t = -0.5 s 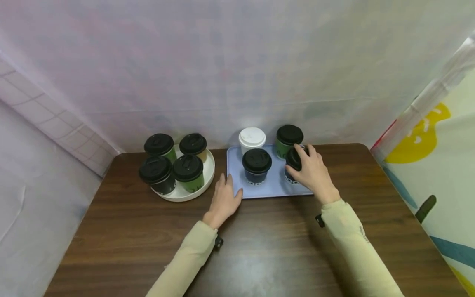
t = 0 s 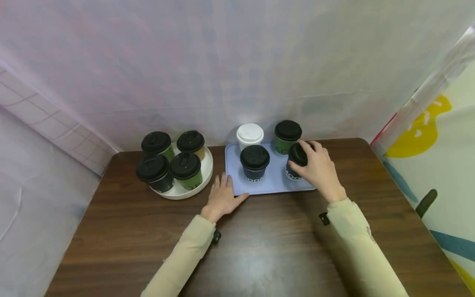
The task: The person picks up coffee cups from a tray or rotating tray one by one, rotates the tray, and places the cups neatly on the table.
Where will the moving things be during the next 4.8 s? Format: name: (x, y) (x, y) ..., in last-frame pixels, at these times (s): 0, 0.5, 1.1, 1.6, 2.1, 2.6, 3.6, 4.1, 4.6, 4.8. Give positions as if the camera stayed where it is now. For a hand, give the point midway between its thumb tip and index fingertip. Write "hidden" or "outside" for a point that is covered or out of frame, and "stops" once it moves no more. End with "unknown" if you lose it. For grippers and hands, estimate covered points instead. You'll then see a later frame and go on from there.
black coffee cup with black lid: (297, 161) (326, 170) (350, 190) (354, 195) (353, 194) (354, 194) (361, 194) stops
right hand: (292, 152) (322, 161) (345, 180) (349, 184) (349, 184) (350, 184) (294, 152) (283, 136) (281, 132) (281, 130)

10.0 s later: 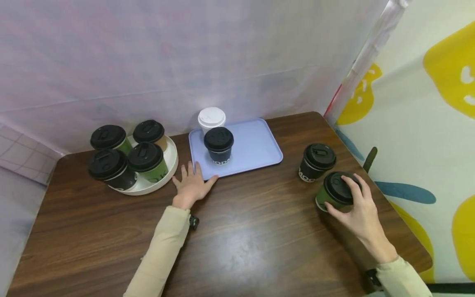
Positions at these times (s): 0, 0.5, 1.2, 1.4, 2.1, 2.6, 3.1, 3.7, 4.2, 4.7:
dark navy coffee cup with black lid: (219, 145) (219, 145) (219, 145) (219, 145) (217, 146) (218, 145) (218, 147) (251, 149) (270, 159) (278, 164)
right hand: (333, 191) (339, 182) (247, 153) (235, 151) (214, 144) (211, 144) (212, 144) (245, 147) (265, 156) (273, 162)

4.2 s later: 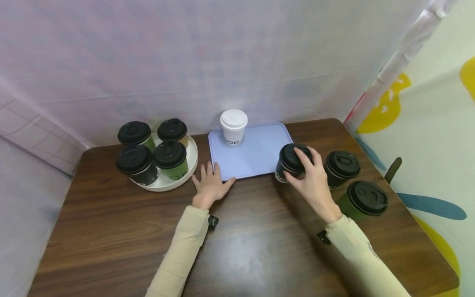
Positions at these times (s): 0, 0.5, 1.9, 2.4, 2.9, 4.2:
dark navy coffee cup with black lid: (292, 163) (300, 169) (304, 170) stops
right hand: (287, 160) (295, 167) (298, 167) (299, 167) (299, 168) (230, 128)

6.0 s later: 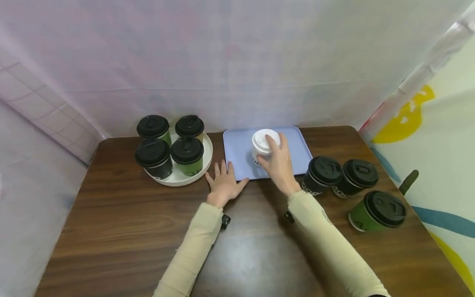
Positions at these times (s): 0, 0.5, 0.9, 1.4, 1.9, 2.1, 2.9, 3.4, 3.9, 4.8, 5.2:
white coffee cup with white lid: hidden (271, 155) (275, 156) (279, 175) (308, 202) (322, 208) (337, 211) (336, 212) (336, 212) (335, 214) (334, 217)

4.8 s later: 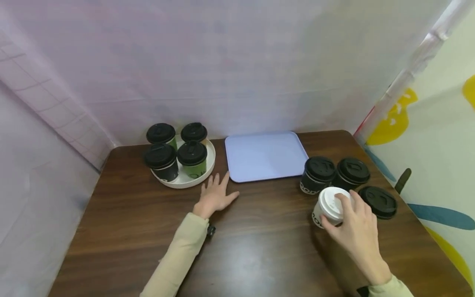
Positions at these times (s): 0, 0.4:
left hand: (231, 181) (217, 189)

